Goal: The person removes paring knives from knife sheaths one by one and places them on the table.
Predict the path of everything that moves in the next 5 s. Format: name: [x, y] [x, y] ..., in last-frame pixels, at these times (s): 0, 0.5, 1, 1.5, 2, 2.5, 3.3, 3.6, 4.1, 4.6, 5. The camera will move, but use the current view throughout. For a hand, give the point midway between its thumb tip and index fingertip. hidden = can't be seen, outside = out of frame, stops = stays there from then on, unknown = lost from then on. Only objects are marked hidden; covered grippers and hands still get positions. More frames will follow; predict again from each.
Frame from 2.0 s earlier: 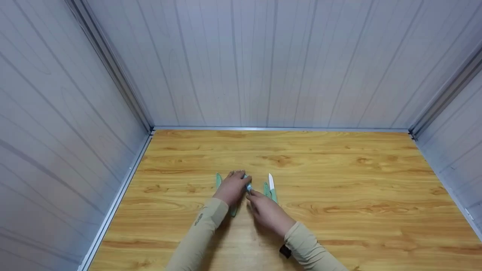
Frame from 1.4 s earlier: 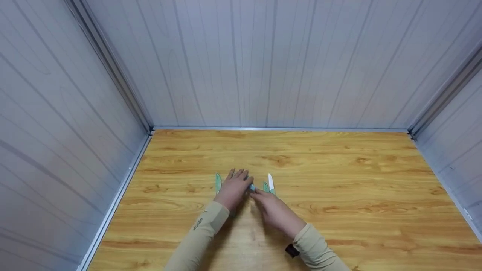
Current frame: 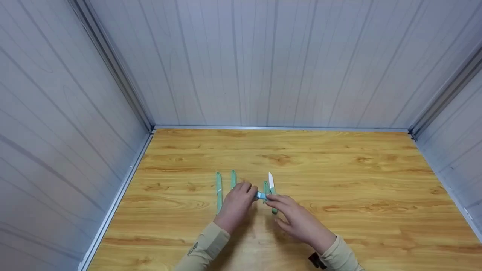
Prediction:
blue paring knife with white blade: [263, 196] [268, 198] [272, 199] [275, 200] [277, 202] [279, 202] stops
blue knife sheath: [257, 195] [262, 197] [266, 198] [269, 200] [272, 202] [273, 202] [274, 203] stops
left hand: [253, 192] [259, 196] [265, 198] [268, 199] [270, 199] stops
right hand: [267, 210] [272, 209] [275, 204] [278, 200] stops

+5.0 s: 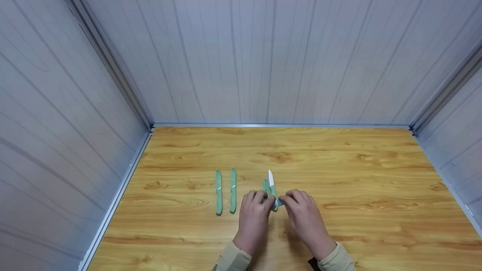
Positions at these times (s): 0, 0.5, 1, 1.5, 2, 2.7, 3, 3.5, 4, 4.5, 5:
blue paring knife with white blade: [280, 202] [281, 202] [281, 203] [282, 203] [283, 203] [284, 203] [285, 203] [286, 203] [288, 203] [292, 202] [293, 202]
blue knife sheath: [273, 204] [274, 204] [273, 204] [272, 205] [271, 205] [269, 205] [268, 205] [268, 205] [267, 205] [264, 205] [262, 204]
right hand: [280, 200] [280, 200] [280, 201] [281, 201] [282, 201] [284, 201] [284, 201] [285, 201] [287, 201] [292, 200] [293, 201]

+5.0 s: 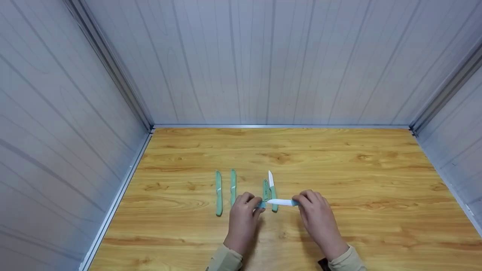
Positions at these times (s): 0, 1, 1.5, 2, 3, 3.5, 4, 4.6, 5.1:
blue paring knife with white blade: [293, 202] [291, 204] [290, 208] [287, 211] [289, 211] [287, 213] [285, 213] [288, 211] [292, 206]
blue knife sheath: [262, 205] [264, 205] [267, 209] [268, 213] [269, 211] [267, 208] [269, 207] [271, 203] [277, 199]
left hand: [262, 204] [266, 203] [269, 208] [268, 211] [272, 210] [268, 208] [268, 206] [269, 200] [275, 195]
right hand: [293, 202] [288, 203] [285, 208] [282, 212] [283, 210] [282, 212] [281, 213] [286, 209] [289, 204]

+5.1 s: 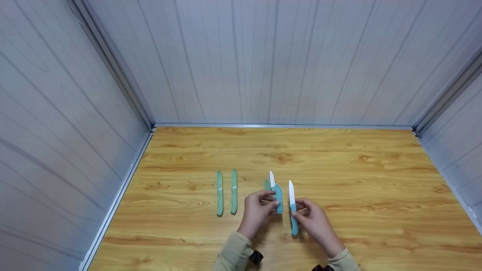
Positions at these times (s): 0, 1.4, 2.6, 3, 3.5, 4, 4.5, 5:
blue paring knife with white blade: [293, 207] [293, 195] stops
blue knife sheath: [279, 199] [284, 188] stops
left hand: [276, 195] [282, 186] stops
right hand: [290, 205] [291, 193] stops

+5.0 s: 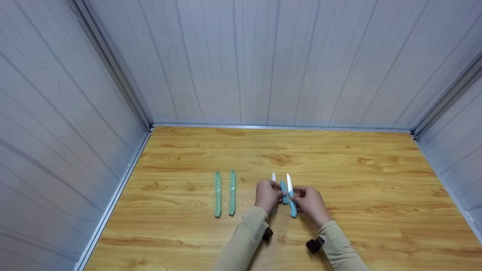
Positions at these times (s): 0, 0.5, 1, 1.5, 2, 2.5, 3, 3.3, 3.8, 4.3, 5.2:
left hand: [281, 190] [281, 190] [280, 190] [280, 189] [282, 189] [280, 189] [278, 190] [276, 191] [267, 194] [260, 194] [243, 190]
right hand: [289, 191] [289, 192] [289, 192] [290, 192] [293, 193] [295, 193] [289, 194] [284, 196] [274, 201] [266, 206] [252, 211]

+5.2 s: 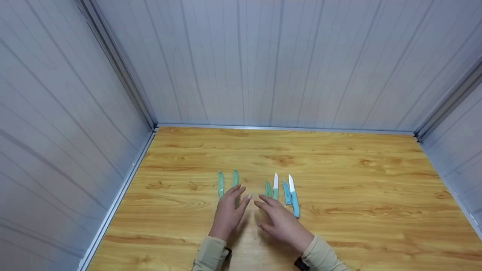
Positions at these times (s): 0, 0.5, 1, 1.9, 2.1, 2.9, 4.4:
left hand: [246, 190] [239, 186] [235, 183] [237, 179] stops
right hand: [254, 211] [249, 213] [241, 216] [235, 215] [235, 214] [231, 214] [229, 210]

